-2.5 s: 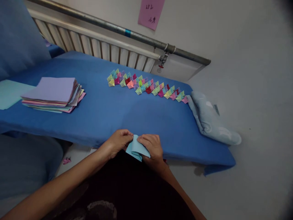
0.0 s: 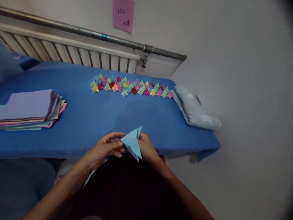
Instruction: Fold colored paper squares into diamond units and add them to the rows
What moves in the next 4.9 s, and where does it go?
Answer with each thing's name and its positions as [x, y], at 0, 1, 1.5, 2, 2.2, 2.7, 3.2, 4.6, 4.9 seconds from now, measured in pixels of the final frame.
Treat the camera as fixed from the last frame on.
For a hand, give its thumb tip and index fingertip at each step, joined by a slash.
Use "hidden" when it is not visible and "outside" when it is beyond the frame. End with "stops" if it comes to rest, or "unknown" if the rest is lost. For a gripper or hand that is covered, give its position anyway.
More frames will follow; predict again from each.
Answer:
light blue folded paper: [133, 142] [129, 143] [129, 143] [126, 143] [126, 143] [128, 147] [128, 148] [126, 145] [125, 146]
left hand: [124, 142]/[124, 136] [125, 139]/[121, 137] [124, 140]/[122, 140] [122, 140]/[119, 141] [122, 139]/[121, 140] [125, 143]/[122, 144] [124, 142]/[122, 141] [124, 139]/[120, 143] [124, 138]/[120, 143]
right hand: [127, 134]/[127, 137] [132, 135]/[131, 141] [129, 138]/[129, 140] [131, 136]/[126, 138] [132, 136]/[126, 138] [132, 134]/[133, 143] [127, 140]/[125, 143] [128, 139]/[128, 135] [127, 139]/[127, 138]

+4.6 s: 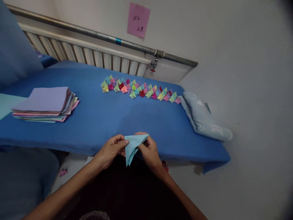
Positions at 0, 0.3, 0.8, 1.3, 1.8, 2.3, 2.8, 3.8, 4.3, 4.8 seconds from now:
light blue folded paper: [133, 146] [131, 147] [126, 149] [128, 148] [126, 148] [125, 145] [133, 140] [129, 145] [131, 143] [126, 143]
left hand: [131, 140]/[127, 144] [132, 139]/[127, 144] [129, 137]/[125, 141] [131, 143]/[127, 140] [128, 136]/[125, 138] [128, 137]/[125, 138] [132, 143]/[127, 128] [126, 143]/[130, 132] [128, 142]/[128, 137] [128, 138]/[124, 127]
right hand: [135, 141]/[135, 137] [134, 140]/[134, 139] [134, 147]/[127, 142] [132, 144]/[127, 140] [133, 146]/[124, 138] [131, 145]/[126, 139] [137, 136]/[134, 137] [135, 141]/[131, 140] [137, 139]/[132, 138] [137, 142]/[134, 134]

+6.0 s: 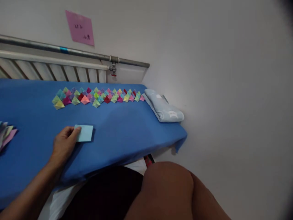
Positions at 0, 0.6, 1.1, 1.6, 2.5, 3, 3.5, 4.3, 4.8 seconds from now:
light blue folded paper: [84, 133] [86, 133] [94, 123] [101, 117] [101, 120] stops
left hand: [83, 126]/[81, 130] [82, 126]/[80, 131] [94, 113]/[92, 119] [96, 105]/[96, 110] [96, 118]/[101, 119] [95, 123]/[99, 120] [95, 119]/[97, 119] [96, 118]/[95, 120] [96, 118]/[95, 121]

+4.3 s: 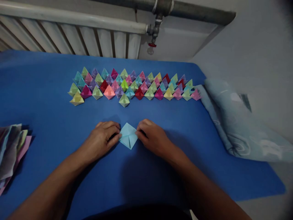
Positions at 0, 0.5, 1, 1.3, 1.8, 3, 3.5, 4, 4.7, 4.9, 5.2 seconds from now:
left hand: [121, 134]/[120, 135] [121, 132]/[119, 135] [121, 131]/[118, 134] [120, 131]/[127, 130] [114, 133]/[127, 135] [107, 139]/[118, 138] [107, 140]/[118, 139] [114, 139]/[121, 132] [119, 137]/[121, 137] [119, 135]/[120, 136] [120, 134]/[117, 136]
right hand: [137, 131]/[138, 135] [138, 130]/[139, 134] [139, 130]/[139, 134] [140, 131]/[139, 132] [137, 132]/[127, 134] [151, 143]/[138, 135] [135, 141]/[124, 137] [130, 142]/[124, 139] [130, 137]/[126, 137] [129, 135]/[127, 138] [129, 133]/[128, 135]

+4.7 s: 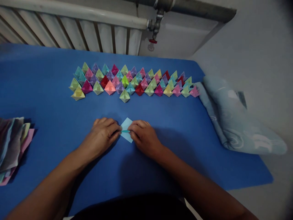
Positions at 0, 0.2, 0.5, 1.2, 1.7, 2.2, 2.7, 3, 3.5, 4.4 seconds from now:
light blue folded paper: [127, 130] [127, 130] [127, 130] [126, 130] [127, 130] [127, 131] [129, 131] [130, 130] [128, 130] [133, 126]
left hand: [120, 131]/[121, 131] [120, 129]/[120, 131] [121, 127]/[118, 130] [123, 126]/[118, 129] [123, 127]/[118, 128] [120, 127]/[116, 126] [121, 135]/[129, 129] [124, 134]/[127, 131] [125, 127]/[130, 121] [139, 134]/[129, 135]
right hand: [131, 131]/[127, 131] [130, 129]/[128, 132] [129, 127]/[129, 130] [128, 129]/[126, 128] [126, 127]/[127, 128] [127, 122]/[129, 123] [128, 120]/[127, 120] [130, 116]/[130, 117] [148, 115]/[148, 115] [132, 127]/[132, 128]

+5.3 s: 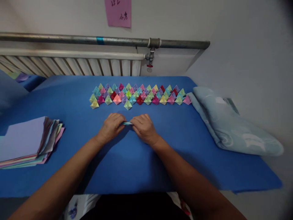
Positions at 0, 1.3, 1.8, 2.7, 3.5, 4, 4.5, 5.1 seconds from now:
light blue folded paper: [128, 123] [129, 129] [129, 128] [130, 129] [130, 129] [130, 129] [127, 130] [125, 130]
left hand: [124, 123]/[126, 124] [123, 127]/[122, 130] [124, 127]/[121, 130] [126, 128]/[127, 127] [124, 134]/[131, 130] [124, 134]/[131, 130] [124, 134]/[130, 132] [119, 141]/[126, 133]
right hand: [131, 124]/[129, 124] [135, 130]/[136, 133] [135, 130]/[137, 133] [134, 130]/[137, 133] [138, 132]/[134, 129] [134, 142]/[133, 132] [124, 133]/[123, 124] [126, 136]/[125, 127]

